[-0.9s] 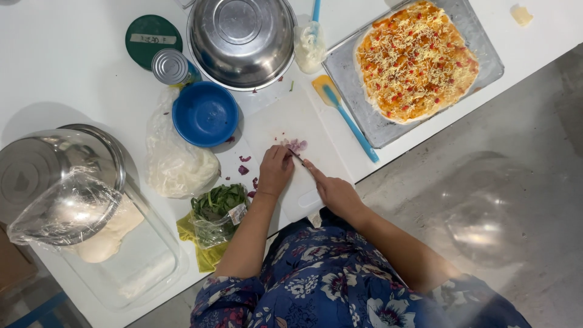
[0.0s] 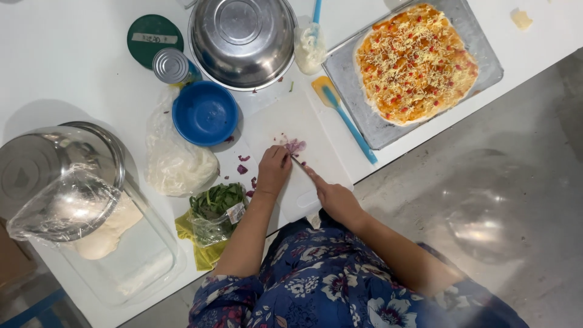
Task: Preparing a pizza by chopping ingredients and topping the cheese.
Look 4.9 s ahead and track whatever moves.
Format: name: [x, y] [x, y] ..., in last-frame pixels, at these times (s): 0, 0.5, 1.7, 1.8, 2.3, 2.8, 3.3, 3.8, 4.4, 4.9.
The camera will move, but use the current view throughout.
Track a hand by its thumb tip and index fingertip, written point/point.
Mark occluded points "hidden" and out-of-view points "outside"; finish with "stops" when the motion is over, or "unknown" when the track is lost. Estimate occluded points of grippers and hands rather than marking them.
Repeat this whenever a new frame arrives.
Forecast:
small kitchen knife: [300, 163] [312, 163] [303, 163] [302, 163] [306, 163] [323, 167] [312, 162] [314, 161] [319, 166] [302, 166]
red onion piece: [286, 157] [291, 151] hidden hidden hidden hidden [261, 149] [271, 154] [284, 159] [284, 159]
left hand: [289, 157]/[287, 152] [293, 157]/[293, 153] [292, 161]/[290, 159] [292, 163]/[290, 160] [295, 162]/[295, 160] [306, 147]/[306, 143] [271, 146]/[270, 145] [283, 157]/[276, 154] [280, 163]/[280, 158] [288, 160]/[284, 157]
right hand: [319, 187]/[309, 163] [327, 185]/[319, 161] [326, 181]/[307, 162] [326, 181]/[307, 162] [329, 180]/[311, 162] [341, 185]/[327, 166] [334, 177]/[317, 161] [330, 181]/[319, 157] [331, 181]/[322, 160] [318, 185]/[307, 162]

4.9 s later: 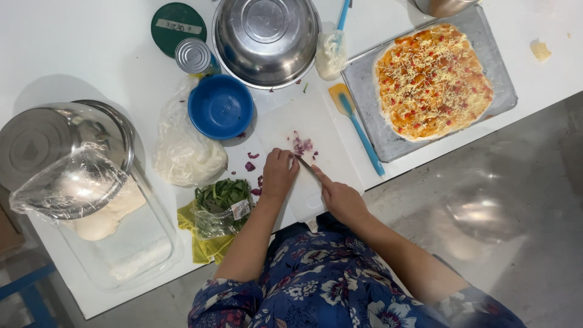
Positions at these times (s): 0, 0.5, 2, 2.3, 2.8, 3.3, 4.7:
right hand: [323, 189]/[314, 165] [323, 190]/[312, 164] [326, 191]/[313, 166] [334, 196]/[322, 172] [329, 192]/[320, 165] [324, 191]/[315, 166] [331, 197]/[320, 173]

